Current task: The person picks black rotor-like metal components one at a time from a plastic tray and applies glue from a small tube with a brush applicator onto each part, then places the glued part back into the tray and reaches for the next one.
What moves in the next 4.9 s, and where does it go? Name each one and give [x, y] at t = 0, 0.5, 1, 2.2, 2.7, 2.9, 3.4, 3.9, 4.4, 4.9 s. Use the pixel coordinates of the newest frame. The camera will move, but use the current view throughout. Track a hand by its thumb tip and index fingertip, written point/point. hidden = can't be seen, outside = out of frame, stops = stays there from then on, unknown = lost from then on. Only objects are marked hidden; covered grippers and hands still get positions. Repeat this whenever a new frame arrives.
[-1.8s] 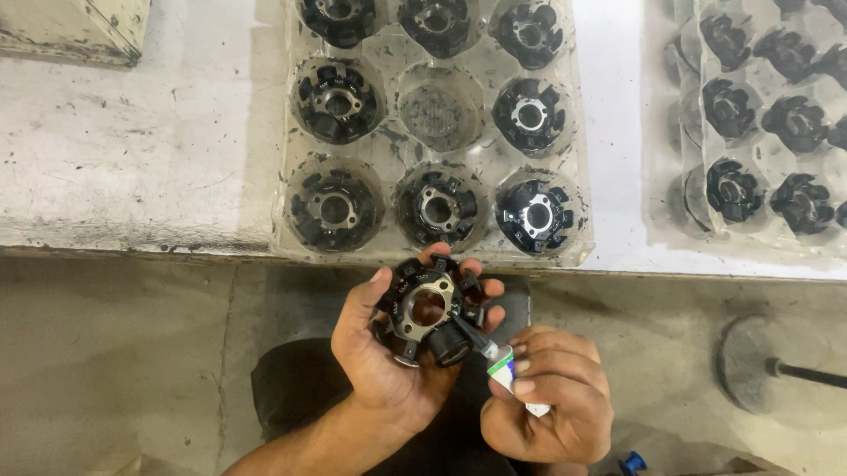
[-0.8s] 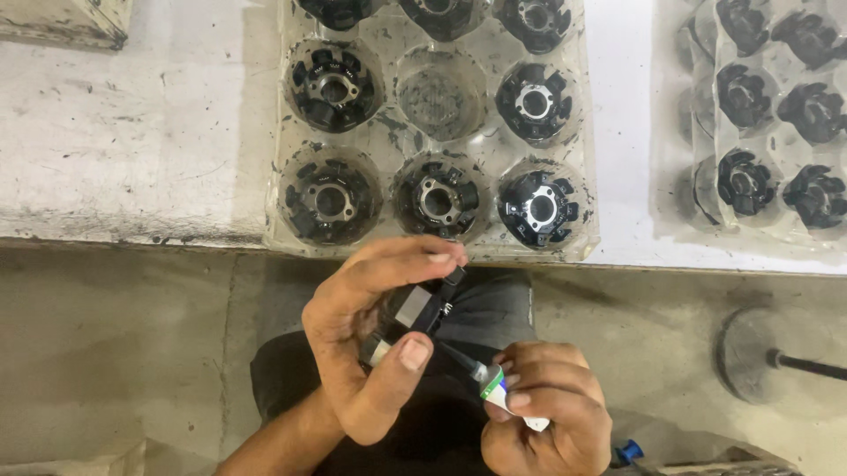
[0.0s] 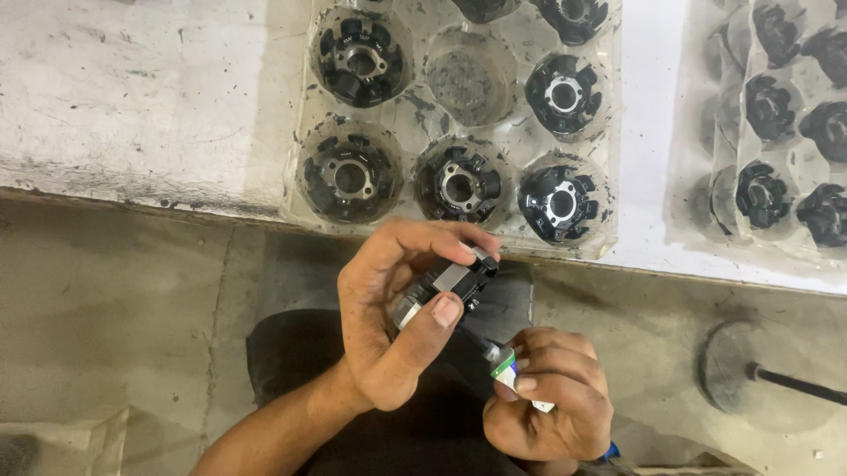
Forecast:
small white glue tube with black nozzle: [506, 369] [517, 380] [525, 355] [571, 375] [511, 357] [508, 363] [493, 371] [494, 368] [492, 367] [528, 380]
black stator with metal hub: [445, 291] [438, 285] [465, 38] [465, 74] stops
black stator with metal hub: [458, 186] [458, 186] [458, 186] [437, 324] [433, 274] [438, 316] [446, 326] [441, 315] [434, 300] [435, 296]
left hand: [448, 300]/[458, 261] [404, 257]/[432, 225] outside [432, 377]/[426, 331] [409, 323]/[433, 206] [443, 363]/[454, 264] [463, 358]/[481, 282] [458, 336]/[476, 282] [407, 293]/[443, 246] [373, 264]/[444, 239]
right hand: [512, 358]/[535, 372] [515, 374]/[545, 384] [506, 359]/[550, 371] [561, 385]/[603, 397] [503, 364]/[545, 382] [502, 363]/[536, 390] [501, 370]/[519, 399] [508, 369]/[518, 388] [508, 363]/[520, 386] [507, 377]/[585, 393]

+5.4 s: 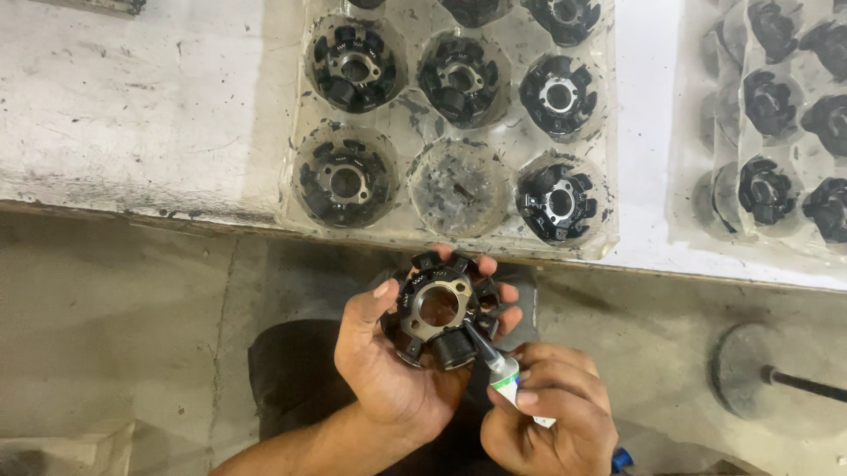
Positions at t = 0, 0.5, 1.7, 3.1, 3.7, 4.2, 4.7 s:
small white glue tube with black nozzle: [506, 378] [505, 382] [614, 371] [540, 338] [529, 354] [531, 356] [545, 368]
black stator with metal hub: [439, 308] [437, 308] hidden [460, 188] stops
black stator with metal hub: [559, 202] [559, 202] [559, 202] [443, 256] [456, 288] [457, 289] [434, 238]
left hand: [385, 281]/[450, 254] [386, 280]/[447, 255] [539, 206]/[534, 187] [381, 212]/[454, 182] [407, 239]/[474, 222] [412, 239]/[478, 227] [368, 193]/[436, 183]
right hand: [496, 375]/[536, 389] [498, 378]/[535, 391] [612, 378]/[645, 385] [525, 344]/[559, 348] [529, 351]/[563, 363] [523, 353]/[557, 362] [527, 361]/[573, 362]

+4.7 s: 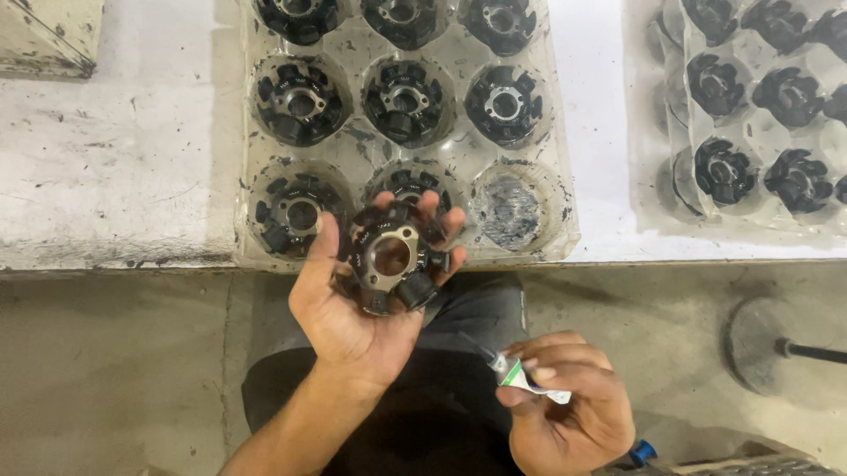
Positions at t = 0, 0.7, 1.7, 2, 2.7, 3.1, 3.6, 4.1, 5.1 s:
small white glue tube with black nozzle: [513, 374] [510, 401] [491, 402] [492, 405] [588, 422] [607, 388] [606, 350] [507, 370] [482, 408]
black stator with metal hub: [392, 258] [420, 349] [430, 341] [429, 338] [506, 203] [513, 210] stops
black stator with metal hub: [503, 103] [503, 103] [503, 103] [503, 103] [503, 103] [508, 103] [518, 241] [423, 291] [412, 362]
left hand: [320, 222]/[388, 204] [407, 401]/[450, 311] [417, 348]/[461, 299] [417, 347]/[456, 297] [511, 158]/[515, 151] [518, 142]/[494, 120] [517, 275]/[495, 253] [385, 341]/[407, 213] [434, 394]/[472, 320]
right hand: [496, 369]/[539, 365] [501, 388]/[517, 369] [495, 381]/[490, 378] [494, 383]/[489, 378] [577, 432]/[606, 402] [606, 393]/[626, 371] [595, 353]/[615, 338] [513, 379]/[508, 348] [466, 386]/[475, 392]

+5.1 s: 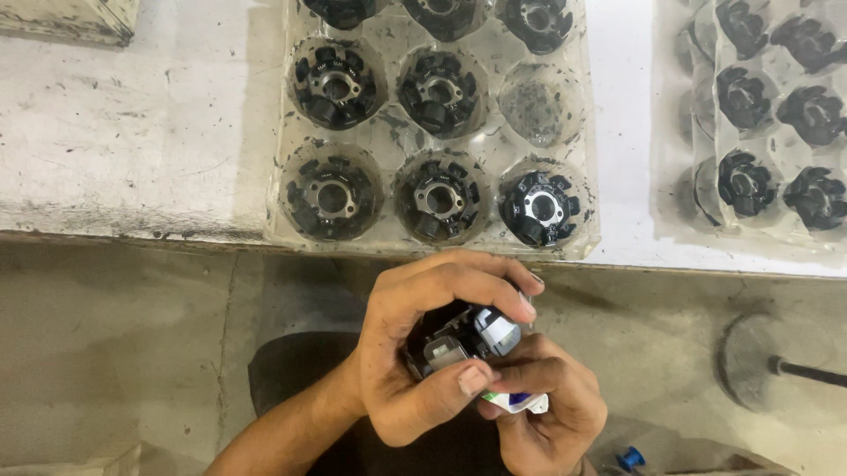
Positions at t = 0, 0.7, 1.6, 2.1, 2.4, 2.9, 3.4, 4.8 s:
small white glue tube with black nozzle: [503, 398] [508, 404] [524, 403] [522, 405] [548, 399] [572, 405] [556, 387] [530, 385]
black stator with metal hub: [466, 341] [449, 320] [458, 302] [460, 304] [463, 283] [542, 102] stops
black stator with metal hub: [340, 7] [340, 7] [340, 7] [340, 7] [340, 7] [340, 7] hidden [407, 265]
left hand: [478, 376]/[515, 307] [462, 346]/[501, 287] [406, 259]/[473, 246] [414, 255]/[480, 259] [407, 227]/[479, 229] [560, 42]/[559, 47] unknown
right hand: [488, 376]/[497, 382] [504, 383]/[499, 379] [507, 381]/[524, 375] [510, 385]/[520, 381] [535, 395]/[547, 381] [567, 410]/[575, 385] [545, 388]/[553, 367] [531, 403]/[530, 370]

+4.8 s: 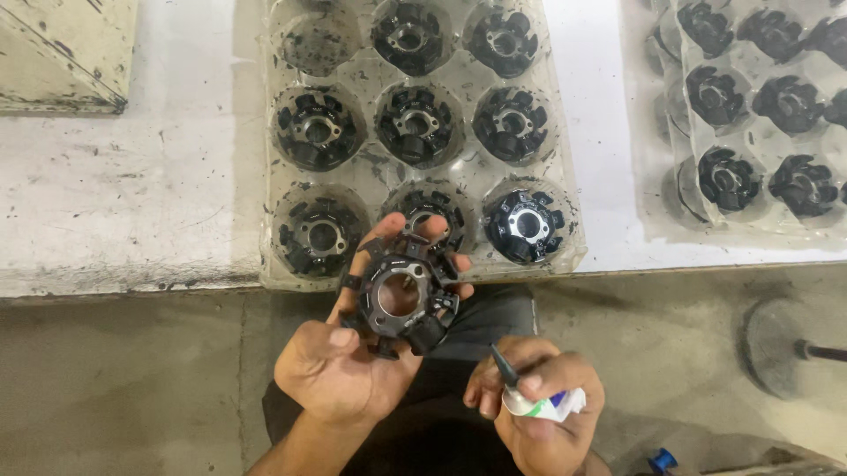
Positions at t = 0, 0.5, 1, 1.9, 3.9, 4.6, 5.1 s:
small white glue tube with black nozzle: [529, 402] [496, 436] [493, 433] [521, 438] [496, 359] [487, 348] [498, 388]
black stator with metal hub: [400, 295] [419, 362] [428, 372] [431, 333] [319, 42] stops
black stator with metal hub: hidden hidden hidden hidden outside [354, 157] [413, 302]
left hand: [344, 333]/[406, 225] [426, 392]/[452, 323] [429, 406]/[472, 332] [381, 323]/[434, 272] outside [349, 176]/[340, 110] [369, 304]/[424, 256]
right hand: [532, 420]/[528, 386] [481, 410]/[482, 412] [480, 408]/[478, 413] [496, 417]/[508, 407] [487, 365]/[491, 353] [475, 352]/[478, 337] [480, 377]/[483, 370]

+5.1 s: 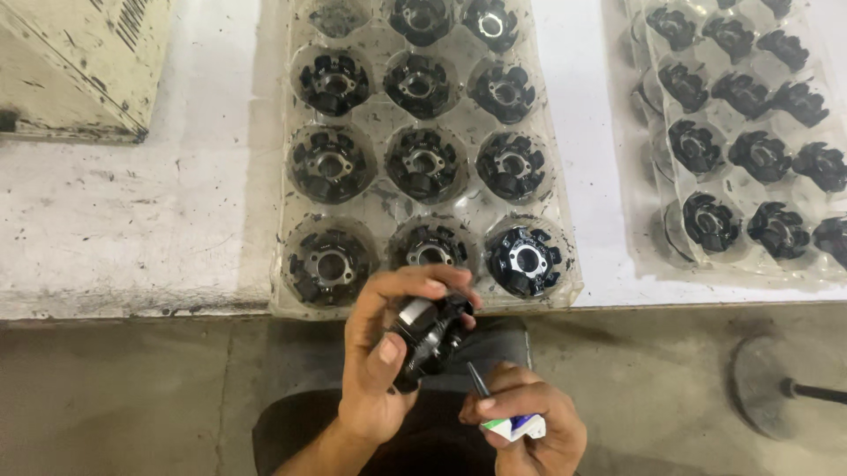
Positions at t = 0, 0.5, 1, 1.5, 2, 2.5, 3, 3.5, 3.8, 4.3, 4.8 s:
small white glue tube with black nozzle: [502, 423] [500, 442] [499, 446] [519, 442] [526, 443] [522, 426] [504, 392] [484, 398] [472, 396] [511, 396] [492, 431]
black stator with metal hub: [429, 336] [428, 381] [423, 365] [417, 346] [437, 348] [431, 342] [386, 173] [357, 62] [344, 12] stops
black stator with metal hub: [418, 85] [418, 85] [418, 85] [418, 85] [418, 85] [418, 85] [418, 85] [418, 85] [427, 89] [425, 268] [420, 363]
left hand: [384, 337]/[434, 291] [433, 386]/[476, 351] [427, 368]/[470, 339] [388, 326]/[436, 294] [408, 320]/[455, 303] [400, 307]/[454, 296] unknown
right hand: [484, 412]/[487, 405] [490, 426]/[486, 431] [483, 429]/[487, 435] [499, 420]/[503, 419] [511, 425]/[506, 429] [511, 424]/[508, 425] [495, 396]/[492, 381] [470, 401]/[471, 386] [456, 404]/[464, 382] [491, 396]/[508, 380] [494, 449]/[486, 415]

